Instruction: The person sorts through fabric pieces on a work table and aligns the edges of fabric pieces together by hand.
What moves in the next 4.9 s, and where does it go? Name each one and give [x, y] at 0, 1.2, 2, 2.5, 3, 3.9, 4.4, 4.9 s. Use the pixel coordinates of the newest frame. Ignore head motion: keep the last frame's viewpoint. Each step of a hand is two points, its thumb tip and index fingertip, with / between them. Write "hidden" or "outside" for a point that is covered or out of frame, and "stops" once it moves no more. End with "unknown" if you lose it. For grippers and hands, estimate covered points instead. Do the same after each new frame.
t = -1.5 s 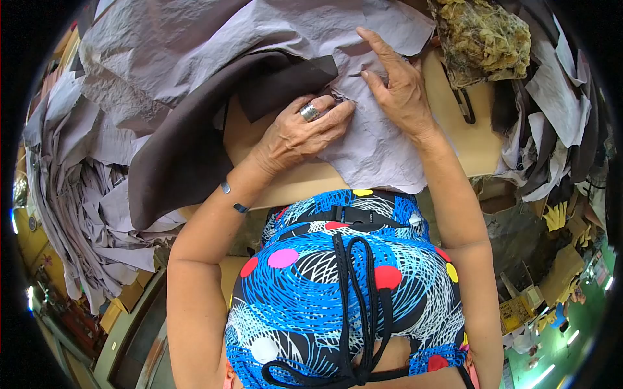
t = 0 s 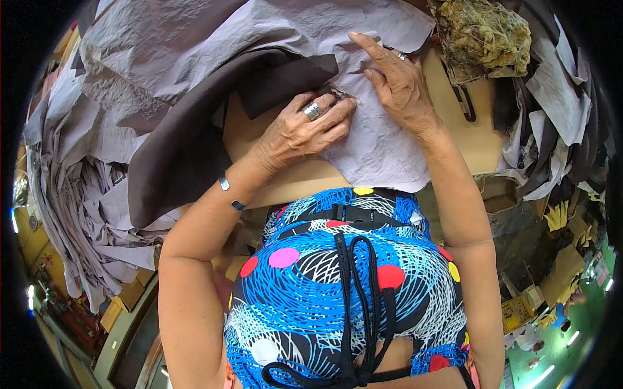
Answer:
left hand: [332, 126]/[345, 116] [332, 128]/[341, 124] [331, 129]/[351, 121] [332, 128]/[351, 118] [320, 117]/[336, 105] [318, 93]/[326, 83] [311, 83]/[322, 73] [323, 64]/[324, 45]
right hand: [369, 73]/[353, 36] [369, 75]/[350, 38] [371, 75]/[354, 36] [365, 66]/[342, 36] [373, 112]/[355, 88] [356, 130]/[347, 112] stops

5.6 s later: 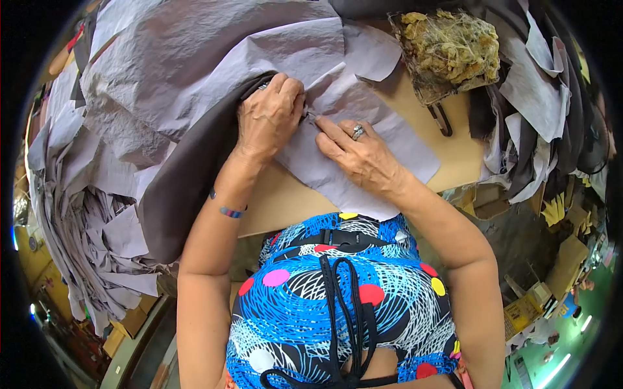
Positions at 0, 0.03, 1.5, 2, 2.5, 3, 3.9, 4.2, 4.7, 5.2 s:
lavender and dark brown sewn fabric piece: [238, 80] [237, 80] [230, 86] [229, 87] [230, 86] [230, 88] [229, 88] stops
left hand: [300, 94]/[297, 90] [300, 94]/[298, 90] [298, 93]/[296, 85] [298, 92]/[295, 86] [298, 91]/[295, 87] [297, 93]/[295, 87] [278, 130]/[301, 117] [278, 135]/[302, 121] [274, 135]/[299, 119] [275, 132]/[299, 116]
right hand: [334, 154]/[323, 137] [334, 153]/[323, 137] [318, 115]/[309, 96] [333, 133]/[317, 117] [326, 146]/[310, 127] [328, 141]/[308, 123] [338, 125]/[314, 102] [340, 123]/[319, 97] [330, 150]/[317, 135] [327, 153]/[312, 137]

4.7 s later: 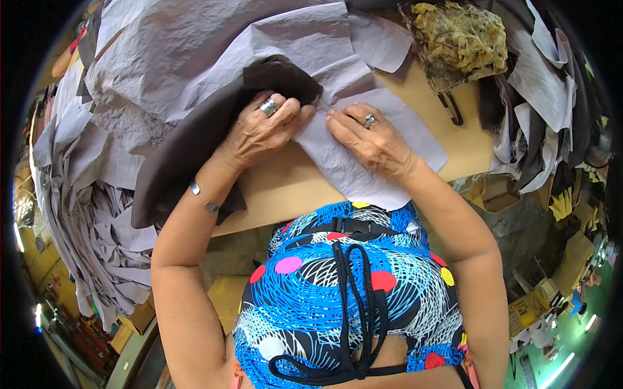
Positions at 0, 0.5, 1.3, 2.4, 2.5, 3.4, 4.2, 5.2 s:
lavender and dark brown sewn fabric piece: [241, 72] [242, 72] [242, 70] [248, 71] [246, 71] [223, 101] [229, 99] [209, 119]
left hand: [287, 124]/[312, 108] [287, 121]/[312, 105] [282, 120]/[304, 105] [295, 125]/[320, 104] [300, 127]/[318, 104] [284, 145]/[284, 118] [322, 165]/[319, 134] [341, 217]/[326, 165]
right hand: [344, 138]/[330, 123] [340, 141]/[325, 125] [329, 137]/[319, 121] [409, 201]/[404, 189] [410, 201]/[404, 189] [340, 36]/outside [352, 163]/[355, 69] [305, 109]/[279, 63]

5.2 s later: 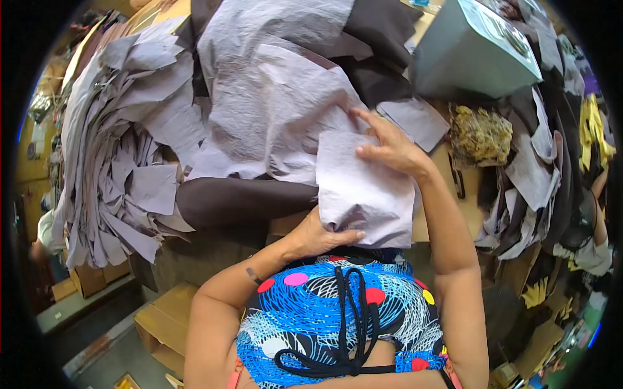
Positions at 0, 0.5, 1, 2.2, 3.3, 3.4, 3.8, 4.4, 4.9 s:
lavender and dark brown sewn fabric piece: [287, 126] [286, 134] [340, 106] [259, 105] [272, 126] [275, 128] [265, 124] stops
left hand: [363, 237]/[360, 197] [361, 246]/[358, 222] [320, 237]/[331, 217] [310, 106]/[306, 93] [332, 179]/[333, 174] [329, 192]/[328, 182] [275, 182]/[281, 161] [340, 170]/[348, 157] [313, 185]/[330, 171]
right hand: [358, 152]/[351, 110] [317, 76]/[327, 29] [539, 100]/[566, 78] [322, 72]/[339, 41] [343, 142]/[342, 148] [356, 128]/[355, 123] [352, 121]/[354, 120] [355, 142]/[353, 141] [354, 144]/[357, 141]

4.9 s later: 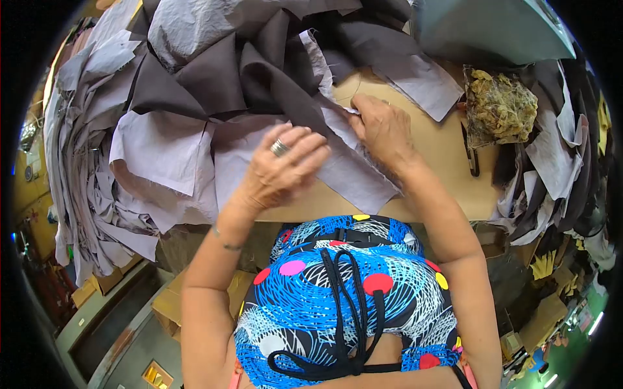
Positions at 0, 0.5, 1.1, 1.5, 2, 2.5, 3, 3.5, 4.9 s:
lavender and dark brown sewn fabric piece: [243, 102] [242, 99] [253, 105] [256, 105] [249, 105] [253, 114] stops
left hand: [308, 166]/[326, 150] [304, 138]/[307, 119] [354, 178]/[368, 169] [346, 172]/[354, 153] [307, 135]/[309, 108] [359, 185]/[359, 177] [358, 179]/[364, 172] [360, 182]/[362, 174] [359, 182]/[360, 177]
right hand: [354, 112]/[357, 109] [364, 100]/[363, 82] [388, 108]/[379, 91] [396, 124]/[385, 100] [381, 132]/[367, 108] [386, 131]/[378, 111] [377, 180]/[380, 175] stops

